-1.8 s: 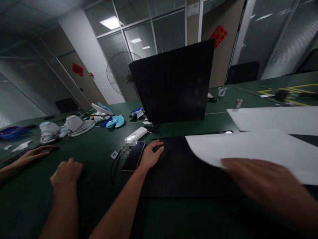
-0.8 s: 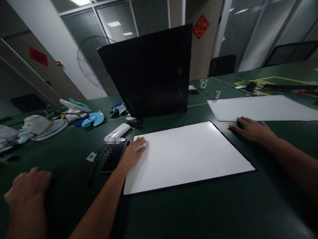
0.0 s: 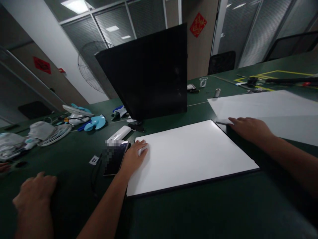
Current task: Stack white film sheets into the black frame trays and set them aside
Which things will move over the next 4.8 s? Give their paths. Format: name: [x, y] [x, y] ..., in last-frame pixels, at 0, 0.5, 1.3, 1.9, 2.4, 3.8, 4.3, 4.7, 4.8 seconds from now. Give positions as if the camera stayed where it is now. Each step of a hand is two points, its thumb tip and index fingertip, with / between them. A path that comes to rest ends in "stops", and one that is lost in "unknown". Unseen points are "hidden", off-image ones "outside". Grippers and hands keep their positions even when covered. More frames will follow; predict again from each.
translucent white film sheet: [271, 116] [227, 144] [186, 147] [185, 162] [185, 158] [188, 157] stops
translucent white film sheet: hidden [246, 107] [246, 107] [246, 107] [246, 107] [246, 107] [245, 111] [260, 115] [259, 115]
left hand: [147, 149]/[148, 145] [145, 147]/[145, 141] [148, 150]/[143, 139] [144, 147]/[142, 139] [144, 148]/[142, 141] [146, 148]/[146, 143] stops
right hand: [232, 125]/[231, 120] [208, 150]/[200, 146] [209, 147]/[204, 140] [210, 153]/[205, 151] [208, 154]/[201, 151] [231, 125]/[233, 117] [226, 126]/[231, 118] [225, 127]/[232, 120] [224, 128]/[231, 119]

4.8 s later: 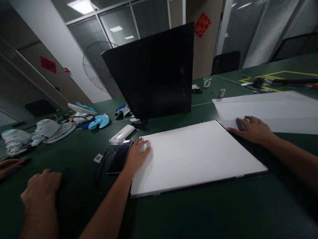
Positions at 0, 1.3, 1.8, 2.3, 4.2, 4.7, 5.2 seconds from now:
translucent white film sheet: [271, 115] [239, 120] [203, 146] [201, 153] [177, 159] stops
right hand: [230, 129]/[237, 119] [231, 133]/[225, 127] [209, 164]/[199, 158] [216, 143]/[215, 137] unknown

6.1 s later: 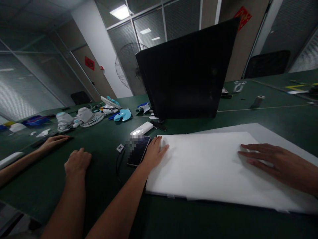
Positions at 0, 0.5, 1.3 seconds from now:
translucent white film sheet: [238, 166] [230, 177] [229, 166]
right hand: [253, 163]/[240, 155] [239, 172]/[227, 159] [238, 178]/[224, 156]

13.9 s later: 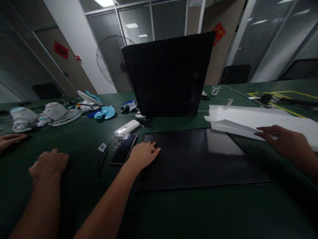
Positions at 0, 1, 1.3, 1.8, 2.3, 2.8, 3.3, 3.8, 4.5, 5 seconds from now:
translucent white film sheet: hidden hidden hidden [272, 122] [272, 122] [272, 122] [272, 122] [272, 122] [286, 129] [292, 134]
translucent white film sheet: [258, 115] [258, 115] [273, 124] [263, 134] [217, 153] [200, 158] [196, 161] [193, 163] stops
translucent white film sheet: [263, 128] [197, 158] [197, 158] [197, 158] [197, 158] hidden hidden hidden hidden hidden
left hand: [161, 149]/[156, 156] [154, 150]/[154, 139] [156, 148]/[154, 139] [155, 148]/[154, 139] [157, 149]/[151, 137] [149, 146]/[153, 137] [151, 146]/[153, 138] [154, 146]/[154, 138] stops
right hand: [259, 135]/[258, 132] [249, 139]/[245, 132] [257, 132]/[255, 131] [232, 153]/[223, 145] [214, 180]/[199, 159] [237, 139]/[234, 138] [237, 142]/[233, 143] [245, 135]/[250, 125] [248, 134]/[256, 128] [250, 133]/[262, 130]

